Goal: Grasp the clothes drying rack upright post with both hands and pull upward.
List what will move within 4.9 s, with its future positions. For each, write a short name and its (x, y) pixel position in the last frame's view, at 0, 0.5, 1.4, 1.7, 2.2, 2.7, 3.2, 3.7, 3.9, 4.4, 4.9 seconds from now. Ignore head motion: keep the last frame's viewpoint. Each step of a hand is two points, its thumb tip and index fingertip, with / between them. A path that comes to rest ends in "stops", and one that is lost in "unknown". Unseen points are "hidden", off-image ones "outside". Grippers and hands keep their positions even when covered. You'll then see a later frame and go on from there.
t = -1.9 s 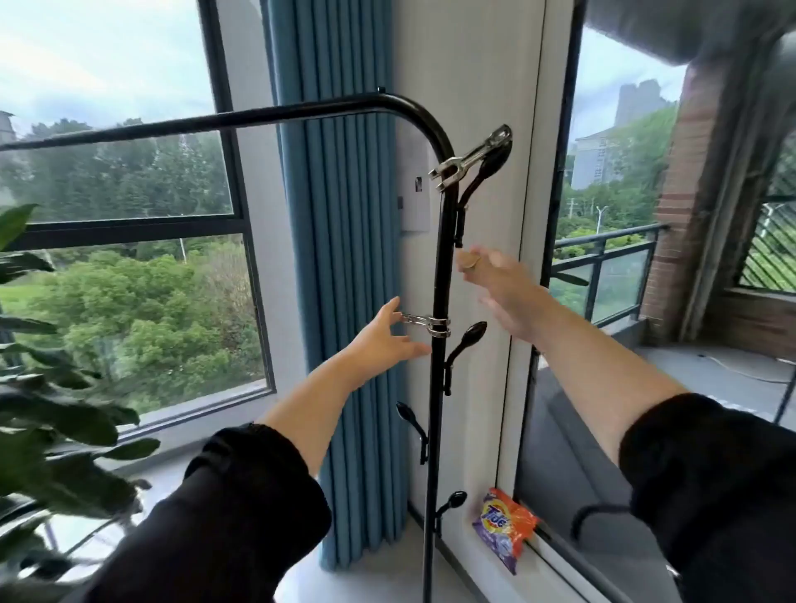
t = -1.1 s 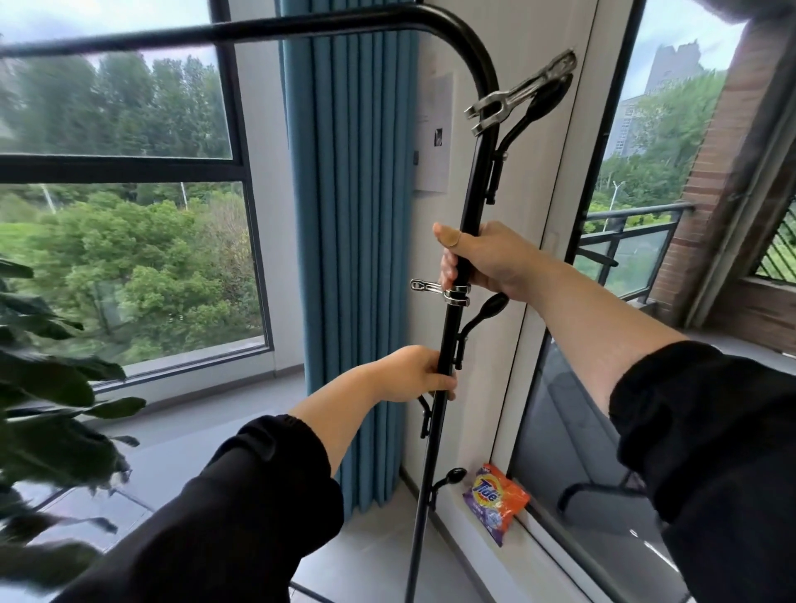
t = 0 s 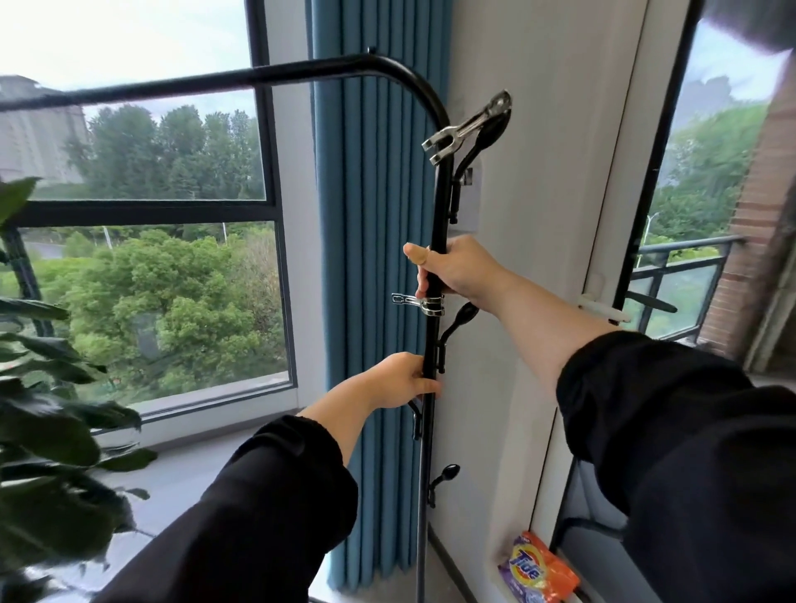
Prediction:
black metal clothes drying rack: (435, 286) (434, 272) (433, 272) (418, 270) (372, 258) (324, 254) (263, 255) (211, 257) (191, 259) (231, 251) (280, 239)
left hand: (439, 384)/(437, 392) (437, 347)/(433, 354) (434, 375)/(438, 380) (419, 373)/(426, 381) (375, 357)/(381, 364) (329, 348)/(335, 357) (282, 356)/(290, 358) (237, 369)/(247, 370) (221, 371)/(232, 373) (250, 350)/(257, 353) (294, 321)/(299, 322)
right hand: (402, 247)/(419, 282) (431, 242)/(433, 256) (438, 305)/(435, 302) (416, 307)/(418, 307) (368, 294)/(370, 293) (320, 289)/(322, 288) (263, 291)/(269, 291) (210, 298)/(214, 300) (194, 302)/(198, 304) (234, 291)/(240, 291) (282, 272)/(286, 272)

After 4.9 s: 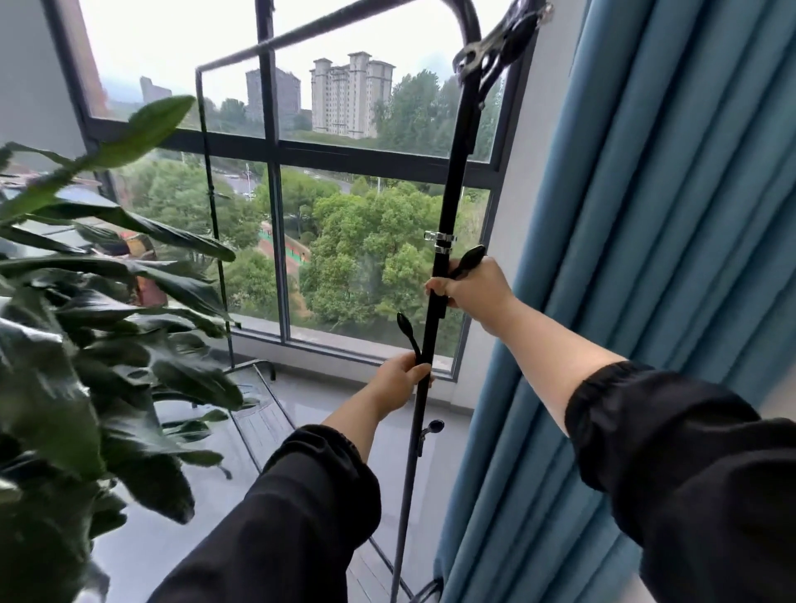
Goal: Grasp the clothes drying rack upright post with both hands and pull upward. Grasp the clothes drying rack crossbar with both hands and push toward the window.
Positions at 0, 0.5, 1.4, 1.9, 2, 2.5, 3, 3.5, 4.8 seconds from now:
black metal clothes drying rack: (446, 228) (475, 234) (520, 232) (520, 235) (508, 235) (462, 217) (496, 207) (523, 211) (444, 66)
blue pleated curtain: (634, 274) (663, 270) (755, 269) (683, 239) stops
left hand: (427, 363)/(434, 368) (448, 362)/(455, 362) (490, 340)/(486, 348) (490, 350)/(478, 360) (480, 349)/(468, 357) (445, 326)/(436, 334) (474, 307)/(466, 316) (476, 274)/(479, 287) (426, 69)/(426, 65)
right hand: (427, 285)/(435, 286) (524, 301)/(502, 277) (602, 309)/(616, 285) (507, 198)/(525, 209) (500, 197)/(510, 215) (450, 183)/(451, 195) (499, 179)/(502, 186) (538, 187)/(537, 186) (465, 47)/(483, 69)

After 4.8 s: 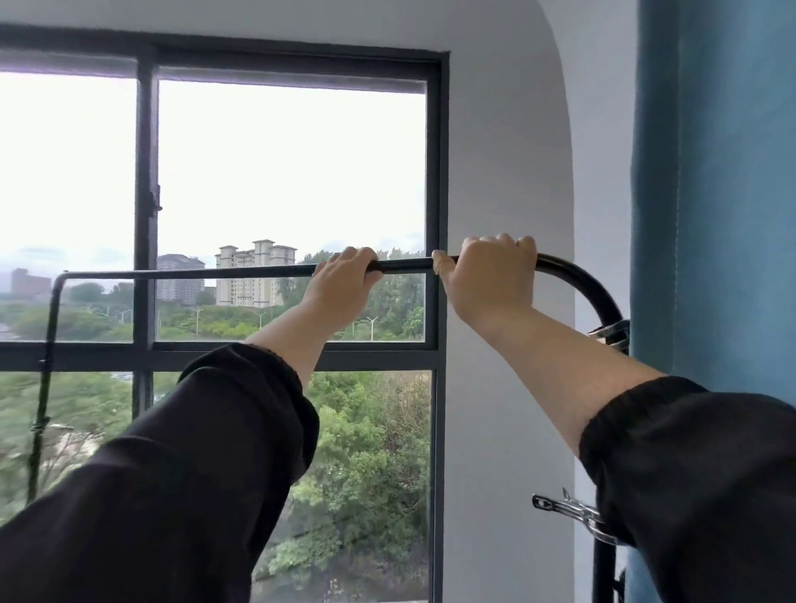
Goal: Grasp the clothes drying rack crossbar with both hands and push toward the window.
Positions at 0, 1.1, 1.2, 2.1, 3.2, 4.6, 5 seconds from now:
black metal clothes drying rack: (404, 266) (393, 275) (393, 277) (412, 279) (269, 282) (378, 283) (405, 283)
left hand: (375, 270)/(372, 265) (354, 278)/(355, 274) (360, 279)/(361, 274) (395, 279)/(388, 279) (250, 288)/(252, 273) (416, 288)/(422, 282) (432, 284)/(443, 286)
right hand: (440, 244)/(468, 270) (407, 269)/(431, 280) (413, 270)/(434, 282) (439, 269)/(453, 289) (281, 276)/(302, 287) (465, 287)/(472, 284) (499, 286)/(495, 285)

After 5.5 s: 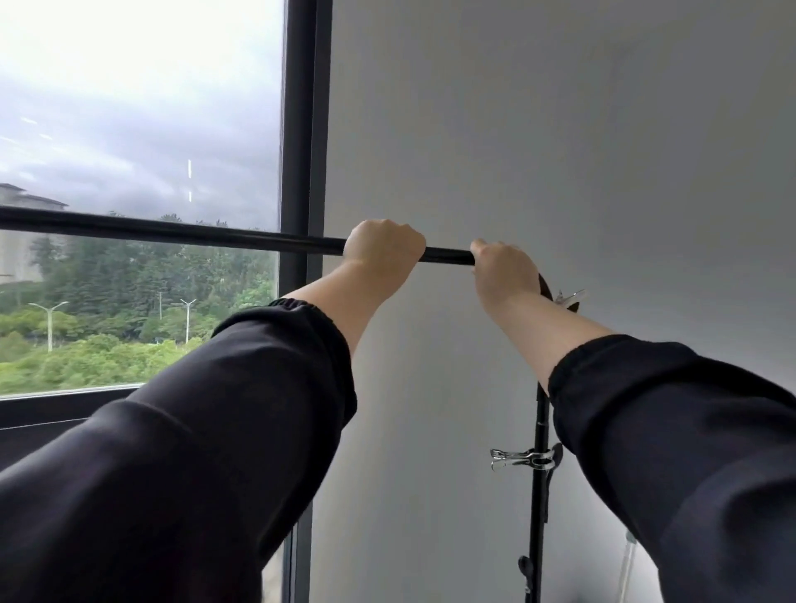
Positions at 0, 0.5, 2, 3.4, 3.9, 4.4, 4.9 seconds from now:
black metal clothes drying rack: (286, 242) (297, 266) (191, 252) outside outside outside outside
left hand: (383, 247)/(392, 249) (379, 266)/(386, 270) (98, 253)/(114, 235) unknown
right hand: (490, 258)/(481, 256) (491, 285)/(474, 278) (273, 270)/(268, 269) unknown

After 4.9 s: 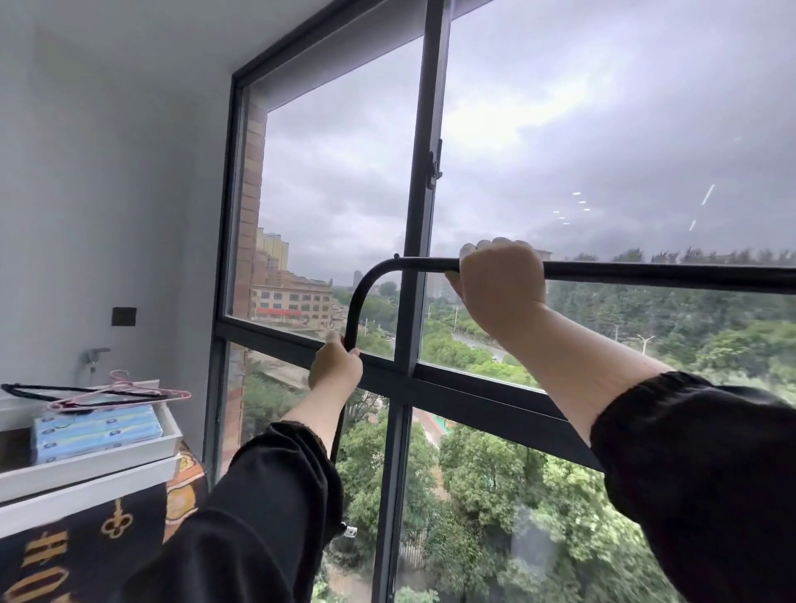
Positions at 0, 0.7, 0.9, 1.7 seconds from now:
black metal clothes drying rack: (597, 274) (664, 272) (660, 272) outside
left hand: (351, 349)/(347, 346) (437, 268)/(421, 258) (426, 265)/(409, 255) (562, 266)/(557, 259)
right hand: (467, 268)/(482, 276) (492, 263)/(547, 279) (479, 261)/(532, 274) (683, 243)/(763, 292)

